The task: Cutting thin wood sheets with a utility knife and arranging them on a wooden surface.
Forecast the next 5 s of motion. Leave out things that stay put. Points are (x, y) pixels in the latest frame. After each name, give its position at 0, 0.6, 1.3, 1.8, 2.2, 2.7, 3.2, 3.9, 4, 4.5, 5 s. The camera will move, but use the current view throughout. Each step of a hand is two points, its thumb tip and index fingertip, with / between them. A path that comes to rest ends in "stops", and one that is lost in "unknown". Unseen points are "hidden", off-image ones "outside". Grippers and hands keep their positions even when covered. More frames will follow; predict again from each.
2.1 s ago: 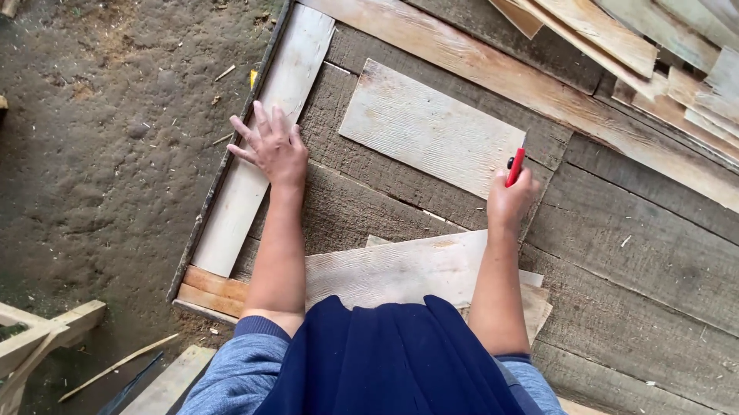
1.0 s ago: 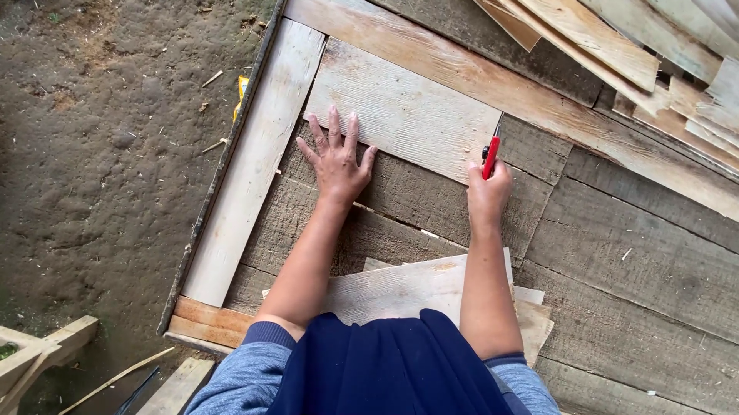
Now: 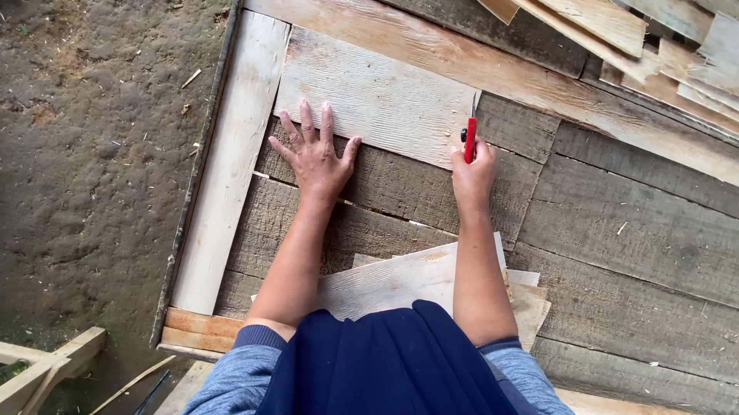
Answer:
red utility knife: (470, 138) (482, 142) (487, 176) (541, 187) (529, 197) (528, 196) (529, 191) (522, 189) (520, 188) (437, 196) (435, 207)
short whitish wood sheet: (376, 98) (380, 100) (440, 153) stops
long pale wood sheet with orange stains: (390, 282) (390, 282) (387, 233) (404, 211) (407, 189) (400, 193) (399, 197) (395, 193) (394, 189) (393, 168) (393, 168)
brown wood sheet with dark cross line: (528, 310) (528, 310) (528, 310) (528, 310) (528, 310) (528, 310) (528, 310) (528, 310) (528, 310) (456, 298) (506, 303)
pinkish white wood sheet: (523, 278) (523, 278) (523, 278) (523, 278) (523, 278) (523, 278) (523, 278) (523, 278) (523, 278) (523, 278) (505, 237)
left hand: (357, 139)/(328, 106) (358, 135)/(328, 100) (383, 207)/(381, 186) (408, 186)/(410, 152) (404, 209)/(400, 170) (403, 202)/(390, 169) (403, 204)/(390, 170) (398, 200)/(385, 169) (397, 197)/(382, 163) (369, 217)/(351, 217) (397, 216)/(382, 208)
right hand: (453, 152)/(467, 140) (463, 151)/(472, 144) (482, 191)/(486, 177) (522, 181)/(530, 181) (518, 188)/(527, 188) (512, 197)/(518, 192) (512, 198)/(518, 193) (511, 207)/(517, 199) (510, 201)/(517, 194) (438, 211)/(438, 206) (438, 220)/(439, 214)

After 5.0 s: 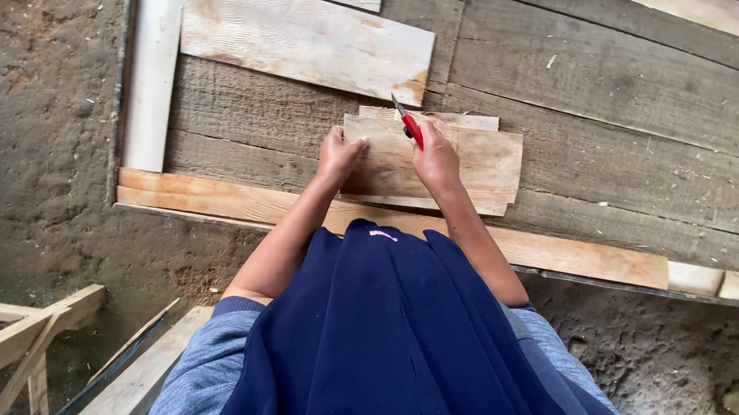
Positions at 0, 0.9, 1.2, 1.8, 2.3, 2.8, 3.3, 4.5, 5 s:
red utility knife: (411, 127) (494, 125) (467, 145) (468, 156) (464, 154) (455, 165) (460, 169) stops
brown wood sheet with dark cross line: (431, 161) (404, 157) (359, 163) (354, 160) stops
tan speckled wood sheet: (479, 207) (558, 233) stops
pinkish white wood sheet: (462, 120) (604, 196) stops
left hand: (371, 142)/(356, 137) (296, 118)/(303, 114) (244, 122)/(251, 113) (364, 179)/(357, 148) (363, 184)/(355, 150) (363, 183)/(354, 149) (358, 177)/(346, 142) stops
right hand: (415, 141)/(416, 133) (483, 133)/(499, 116) (446, 156)/(459, 131) (444, 162)/(462, 142) (441, 168)/(461, 150) (439, 180)/(451, 162) (441, 183)/(456, 166) stops

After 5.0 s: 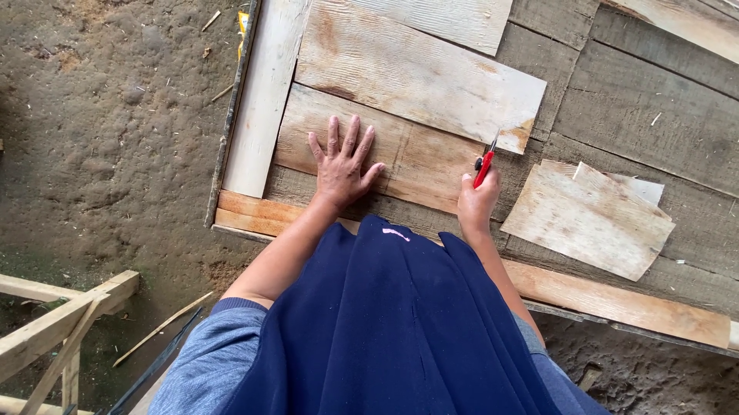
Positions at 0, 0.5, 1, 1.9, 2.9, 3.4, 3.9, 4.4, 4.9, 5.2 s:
red utility knife: (484, 167) (482, 167) (484, 167) (442, 138) (491, 117) (488, 135) (488, 137) (491, 135) (494, 118) (492, 120)
long pale wood sheet with orange stains: (418, 74) (418, 74) (418, 74) (422, 106) (431, 93) (435, 83) stops
brown wood sheet with dark cross line: (381, 150) (381, 151) (380, 151) (376, 182) stops
left hand: (384, 166)/(374, 130) (384, 167)/(374, 131) (384, 165)/(373, 130) (400, 134)/(391, 98) (403, 98)/(392, 65) (403, 95)/(392, 62) stops
right hand: (462, 178)/(478, 165) (462, 177)/(476, 163) (462, 179)/(476, 166) (429, 148)/(450, 141) (486, 133)/(492, 117) (482, 151)/(492, 136) (488, 154)/(495, 135) (489, 150)/(496, 136) (491, 137)/(495, 118) (487, 134)/(490, 121)

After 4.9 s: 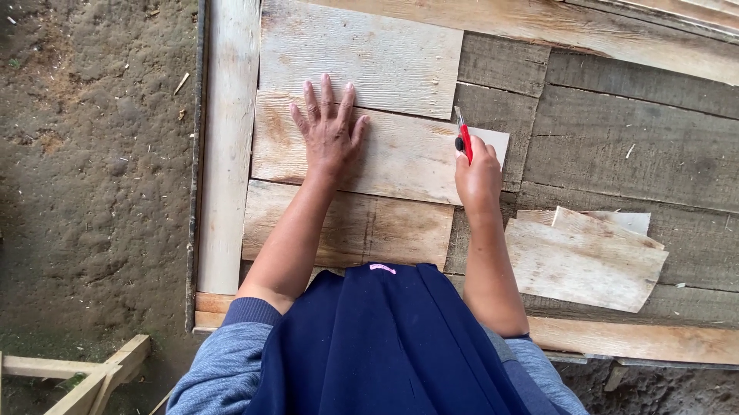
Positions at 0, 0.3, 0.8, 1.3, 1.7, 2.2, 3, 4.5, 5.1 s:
red utility knife: (464, 138) (462, 140) (462, 141) (463, 139) (459, 135) (458, 135) (433, 176) (429, 205) (440, 188)
long pale wood sheet with orange stains: (379, 150) (378, 150) (375, 149) (374, 150) (373, 153) (372, 153) (378, 144) (411, 142) (411, 142)
brown wood sheet with dark cross line: (348, 226) (348, 226) (348, 226) (348, 226) (348, 226) (348, 226) (348, 226) (368, 220) (375, 239)
left hand: (367, 118)/(350, 84) (367, 118)/(349, 83) (365, 117)/(346, 82) (366, 119)/(348, 85) (368, 106)/(342, 71) (362, 102)/(340, 68) (370, 150)/(358, 117) (380, 193)/(367, 157) (385, 200)/(368, 158)
right hand: (463, 158)/(466, 138) (459, 156)/(461, 141) (458, 156)/(463, 139) (463, 158)/(466, 139) (459, 156)/(460, 138) (458, 157)/(464, 134) (431, 191)/(437, 167) (420, 216)/(432, 185) (437, 205)/(445, 182)

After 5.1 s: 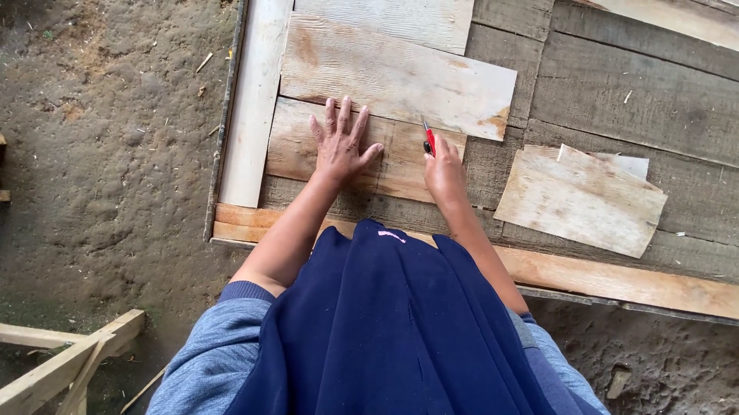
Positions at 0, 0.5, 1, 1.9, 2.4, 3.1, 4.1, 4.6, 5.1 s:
red utility knife: (430, 141) (430, 142) (427, 143) (435, 138) (445, 137) (499, 120) (517, 160) (511, 159) (513, 153)
brown wood sheet with dark cross line: (365, 151) (365, 147) (365, 139) (245, 208) stops
tan speckled wood sheet: (578, 204) (578, 204) (578, 204) (578, 204) (520, 150) (457, 122) (440, 96) (432, 97) (427, 95)
left hand: (379, 148)/(364, 110) (379, 144)/(364, 106) (381, 136)/(365, 99) (376, 122)/(361, 82) (419, 150)/(415, 134) (355, 103)/(355, 97) (393, 142)/(394, 106) (408, 137)/(400, 105) (406, 138)/(398, 106)
right hand: (426, 155)/(434, 135) (428, 158)/(433, 140) (425, 159)/(430, 142) (426, 150)/(436, 149) (443, 150)/(448, 141) (489, 119)/(502, 108) (511, 146)/(524, 143) (506, 144)/(519, 141) (502, 145)/(523, 137)

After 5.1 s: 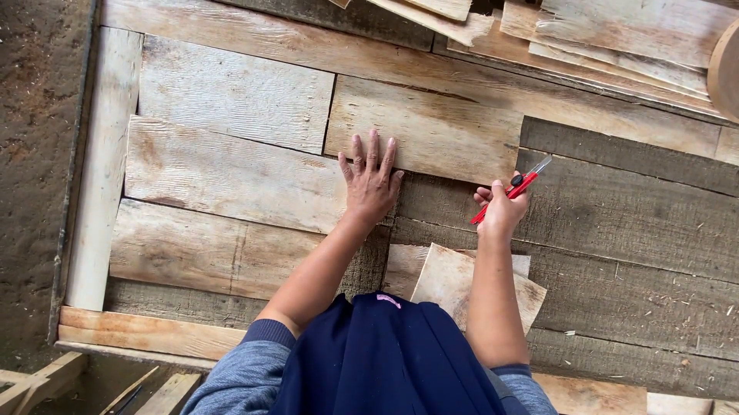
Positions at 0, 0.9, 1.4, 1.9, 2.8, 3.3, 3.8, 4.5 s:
red utility knife: (513, 191) (517, 185) (512, 187) (512, 181) (485, 175) stops
right hand: (501, 183)/(522, 175) (504, 182)/(526, 176) (501, 183)/(517, 179) (498, 184)/(511, 178) (474, 187)/(487, 166) stops

